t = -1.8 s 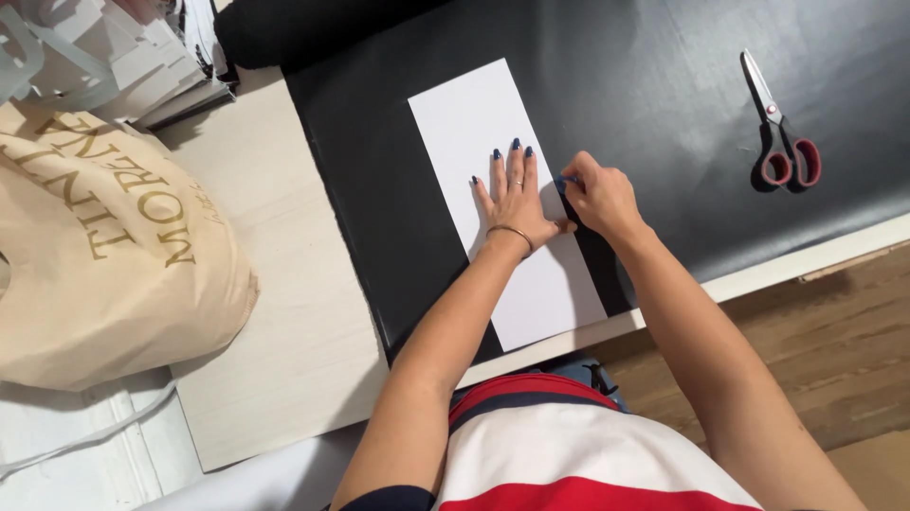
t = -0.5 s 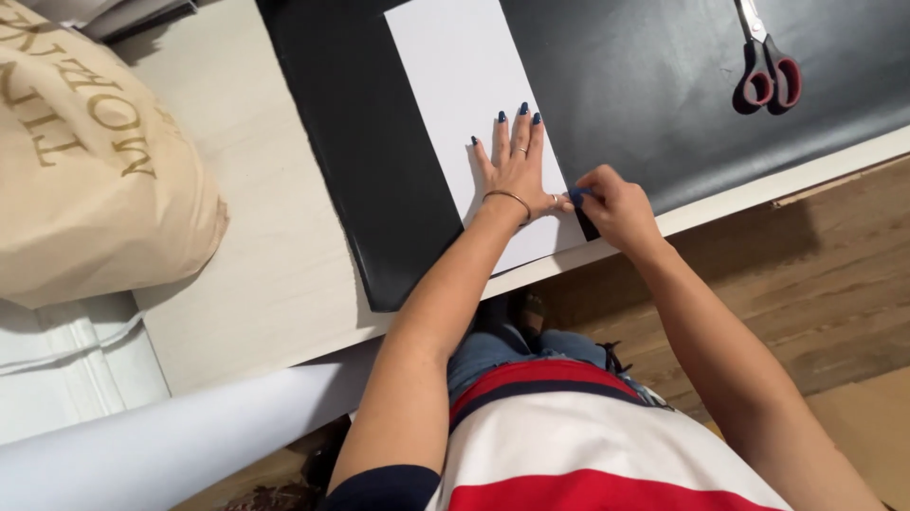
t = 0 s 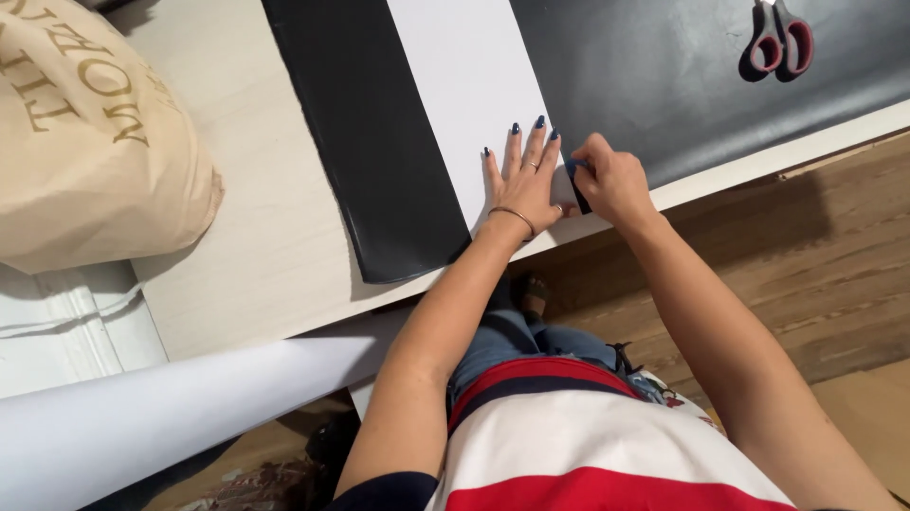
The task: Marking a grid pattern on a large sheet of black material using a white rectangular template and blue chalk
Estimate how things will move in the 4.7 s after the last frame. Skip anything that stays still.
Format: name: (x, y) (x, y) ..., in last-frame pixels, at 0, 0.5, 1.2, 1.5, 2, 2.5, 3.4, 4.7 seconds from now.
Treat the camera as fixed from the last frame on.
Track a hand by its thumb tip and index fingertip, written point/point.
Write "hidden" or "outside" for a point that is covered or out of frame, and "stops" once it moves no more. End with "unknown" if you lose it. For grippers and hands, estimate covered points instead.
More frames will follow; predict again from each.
white rectangular template: (478, 99) (478, 99) (478, 99) (485, 115) (585, 63) (600, 59) (591, 65) (601, 94)
blue chalk: (572, 166) (589, 213) (741, 309) (702, 241) (674, 138) (688, 120) (674, 121) (700, 141)
left hand: (558, 209)/(555, 137) (575, 207)/(557, 138) (422, 168)/(416, 154) (489, 182)/(458, 130) (619, 144)/(581, 95) (594, 112)/(571, 60) (588, 113)/(562, 62) (601, 161)/(575, 104)
right hand: (582, 171)/(582, 158) (602, 217)/(600, 205) (731, 315)/(736, 308) (698, 242)/(694, 238) (676, 142)/(671, 130) (691, 125)/(690, 115) (676, 126)/(676, 118) (706, 141)/(701, 137)

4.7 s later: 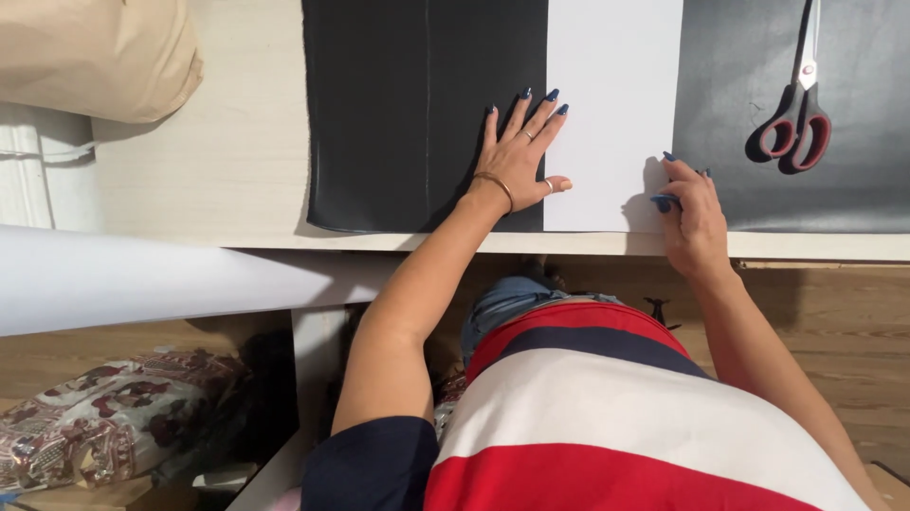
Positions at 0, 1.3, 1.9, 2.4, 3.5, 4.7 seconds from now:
white rectangular template: (610, 114) (608, 111) (609, 112) (610, 113) (609, 83) (609, 68)
blue chalk: (663, 199) (661, 270) (661, 262) (636, 276) (656, 257) (671, 213)
right hand: (668, 201)/(665, 195) (665, 274)/(660, 263) (662, 264)/(657, 257) (647, 280)/(638, 273) (657, 262)/(655, 252) (671, 218)/(668, 210)

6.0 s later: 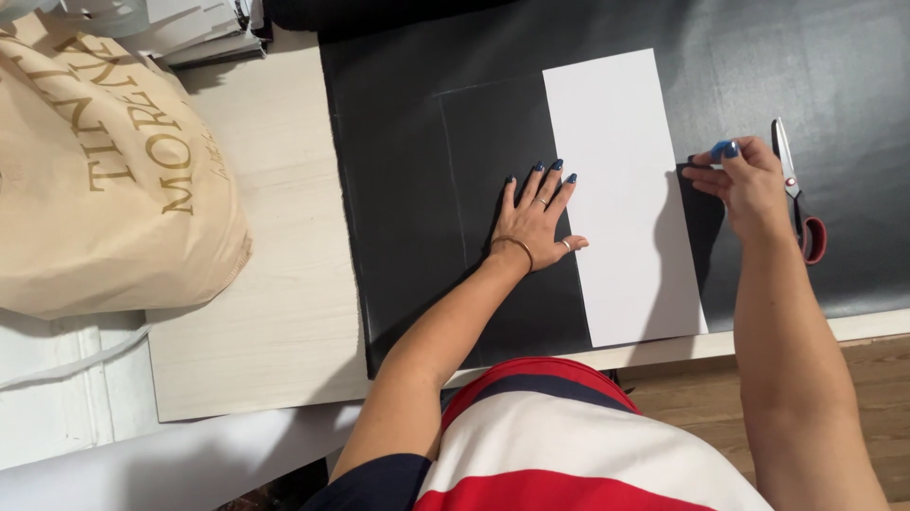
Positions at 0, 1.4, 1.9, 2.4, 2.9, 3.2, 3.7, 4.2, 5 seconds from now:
white rectangular template: (623, 197) (613, 211) (615, 219) (615, 219) (618, 222) (615, 225) (602, 202) stops
blue chalk: (722, 149) (762, 261) (755, 255) (752, 254) (747, 255) (755, 255) (812, 318) (775, 322) (730, 327)
left hand: (585, 239)/(570, 181) (557, 192)/(566, 150) (581, 209)/(570, 151) (582, 211)/(569, 152) (583, 212)/(569, 150) (582, 211)/(570, 150) (582, 207)/(577, 153) (716, 309)/(716, 249) (709, 324)/(721, 257)
right hand: (726, 145)/(720, 151) (762, 256)/(761, 263) (752, 250)/(749, 257) (748, 249)/(745, 254) (744, 250)/(740, 256) (752, 250)/(749, 256) (814, 312)/(810, 315) (778, 330)/(787, 307) (735, 333)/(736, 322)

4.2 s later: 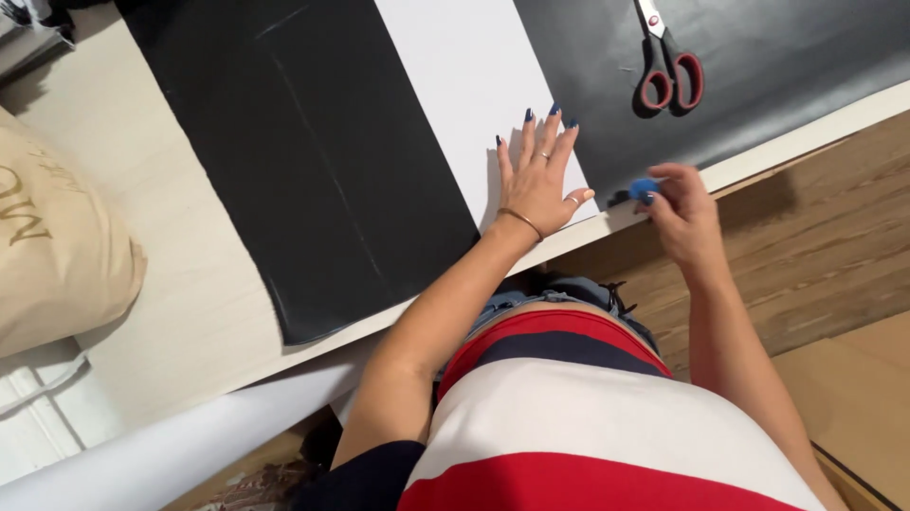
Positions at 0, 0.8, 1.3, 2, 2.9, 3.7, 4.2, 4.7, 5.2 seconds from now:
blue chalk: (643, 189) (610, 205) (619, 201) (583, 137) (582, 128) (569, 112) (562, 81) (534, 21) (562, 59)
left hand: (590, 191)/(574, 129) (590, 208)/(583, 135) (604, 200)/(580, 123) (582, 206)/(565, 119) (569, 143)/(545, 62) (557, 139)/(540, 55) (552, 97)/(518, 8) (534, 95)/(515, 1) (546, 80)/outside
right hand: (647, 196)/(650, 169) (616, 210)/(615, 198) (624, 213)/(620, 191) (591, 145)/(584, 128) (587, 138)/(583, 120) (577, 123)/(571, 103) (570, 92)/(566, 71) (544, 29)/(538, 11) (565, 70)/(563, 47)

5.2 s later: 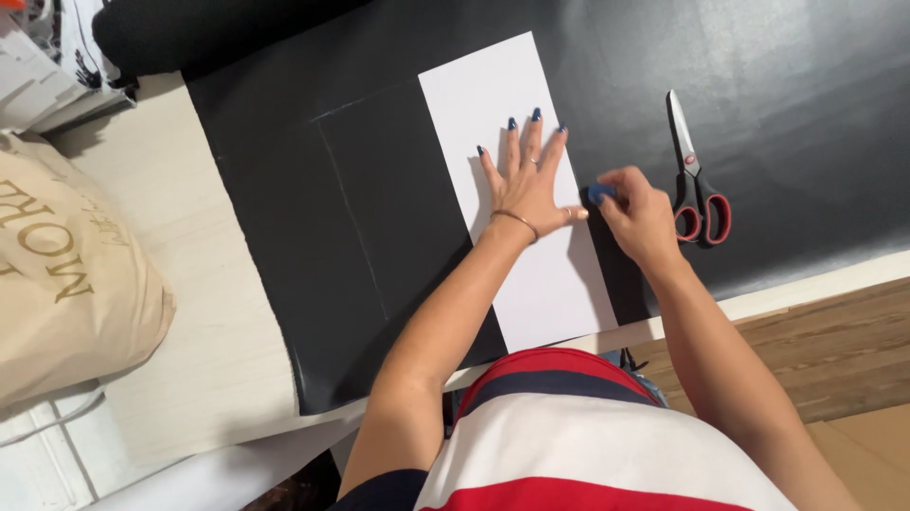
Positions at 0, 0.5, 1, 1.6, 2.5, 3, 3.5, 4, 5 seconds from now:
blue chalk: (600, 192) (570, 129) (573, 140) (561, 101) (543, 38) (552, 79) outside (524, 16) (416, 48)
left hand: (583, 213)/(562, 132) (572, 174)/(544, 88) (565, 170)/(542, 86) (548, 136)/(526, 49) (559, 134)/(522, 45) (556, 134)/(521, 47) (551, 119)/(515, 47) (521, 114)/(499, 63) (498, 117)/(484, 77)
right hand: (601, 202)/(601, 181) (580, 136)/(576, 122) (583, 148)/(579, 132) (571, 106)/(566, 95) (547, 42)/(548, 29) (560, 85)/(557, 73) (593, 1)/(597, 6) (543, 4)/(527, 7) (421, 51)/(407, 43)

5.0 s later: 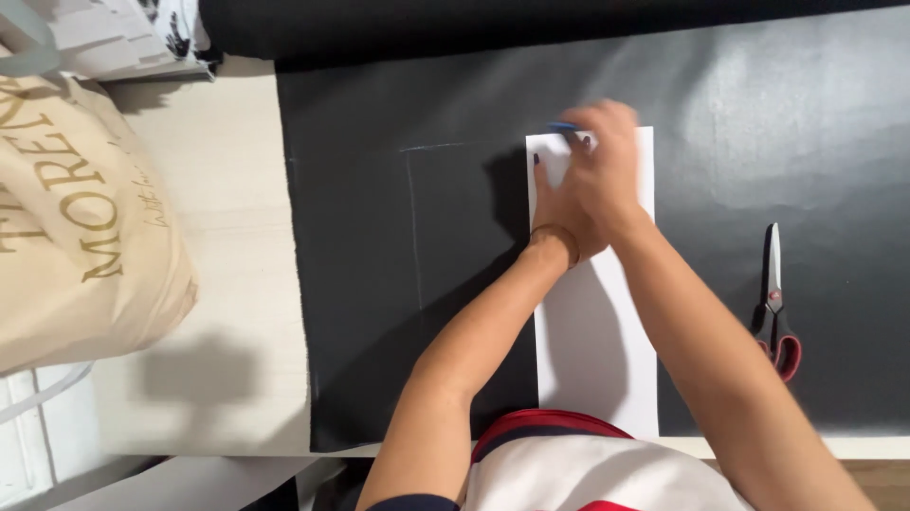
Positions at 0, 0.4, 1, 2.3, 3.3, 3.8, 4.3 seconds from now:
blue chalk: (564, 128) (790, 403) (779, 448) (761, 440) (686, 150) (656, 110) (646, 111)
left hand: (614, 210)/(608, 164) (574, 303)/(577, 268) (614, 392)/(629, 366) (595, 405)/(602, 377) (650, 214)/(644, 151) (648, 203)/(639, 157) (643, 204)/(638, 159)
right hand: (566, 130)/(560, 122) (791, 407)/(791, 401) (782, 453)/(779, 445) (761, 445)/(764, 437) (695, 152)/(688, 141) (682, 106)/(664, 104) (678, 108)/(653, 106)

